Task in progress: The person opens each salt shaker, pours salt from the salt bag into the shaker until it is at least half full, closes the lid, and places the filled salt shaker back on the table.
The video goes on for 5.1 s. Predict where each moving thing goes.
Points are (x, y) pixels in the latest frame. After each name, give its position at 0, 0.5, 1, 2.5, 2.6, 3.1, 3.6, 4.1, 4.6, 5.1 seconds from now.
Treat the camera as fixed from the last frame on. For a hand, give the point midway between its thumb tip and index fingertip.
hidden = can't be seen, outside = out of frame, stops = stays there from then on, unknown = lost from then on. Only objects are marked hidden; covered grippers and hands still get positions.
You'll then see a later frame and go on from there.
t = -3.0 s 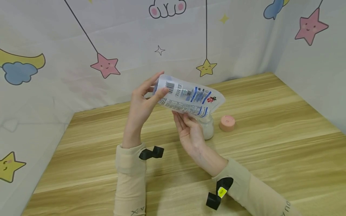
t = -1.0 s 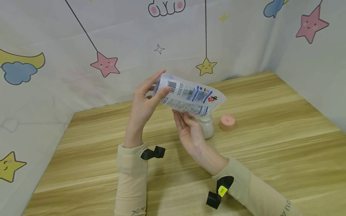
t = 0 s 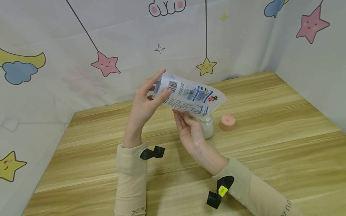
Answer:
white and blue salt bag: (190, 96) (190, 96) (191, 94) (188, 94) (188, 94) (186, 94) (182, 92) (180, 91) (178, 91) (176, 93)
left hand: (165, 82) (166, 81) (168, 81) (160, 81) (159, 81) (155, 83) (154, 87) (152, 91) (151, 97) (152, 105)

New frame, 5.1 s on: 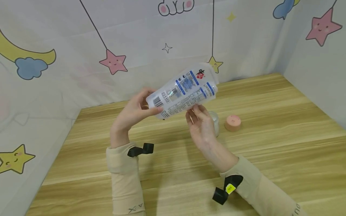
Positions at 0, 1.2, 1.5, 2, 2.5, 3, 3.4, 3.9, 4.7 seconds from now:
white and blue salt bag: (183, 92) (181, 94) (180, 94) (178, 96) (177, 96) (176, 98) (175, 100) (174, 102) (172, 104)
left hand: (160, 103) (161, 110) (162, 110) (162, 110) (163, 111) (163, 111) (162, 110) (162, 108) (159, 105)
right hand: (192, 103) (192, 103) (191, 102) (189, 101) (189, 101) (188, 102) (186, 103) stops

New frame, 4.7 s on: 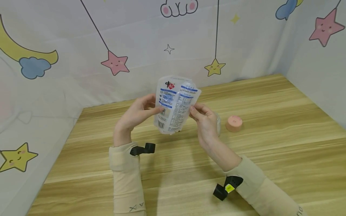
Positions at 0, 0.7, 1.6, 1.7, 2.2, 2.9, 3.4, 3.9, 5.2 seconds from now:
white and blue salt bag: (175, 105) (174, 108) (172, 110) (172, 111) (170, 112) (169, 114) (168, 116) (167, 118) (165, 120)
left hand: (161, 106) (158, 102) (155, 99) (154, 99) (153, 98) (150, 97) (147, 98) (145, 102) (140, 110)
right hand: (186, 106) (185, 107) (184, 109) (184, 109) (183, 110) (182, 111) (181, 113) (179, 114) (176, 116)

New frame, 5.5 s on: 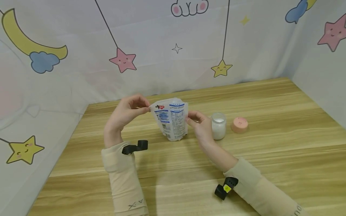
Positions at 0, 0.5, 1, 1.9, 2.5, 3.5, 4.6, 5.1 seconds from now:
left hand: (148, 108) (147, 109) (147, 106) (148, 98) (150, 95) (156, 91) (163, 90) (174, 93)
right hand: (183, 116) (183, 118) (183, 117) (184, 113) (187, 108) (196, 103) (205, 102) (209, 103)

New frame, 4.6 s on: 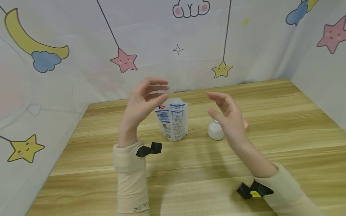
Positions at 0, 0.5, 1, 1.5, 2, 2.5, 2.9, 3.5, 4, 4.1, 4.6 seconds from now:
left hand: (164, 90) (175, 93) (179, 95) (183, 94) (191, 97) (203, 102) (213, 108) (219, 114) (219, 116) stops
right hand: (205, 102) (210, 104) (215, 103) (219, 106) (225, 110) (228, 112) (229, 114) (229, 115) (231, 116) stops

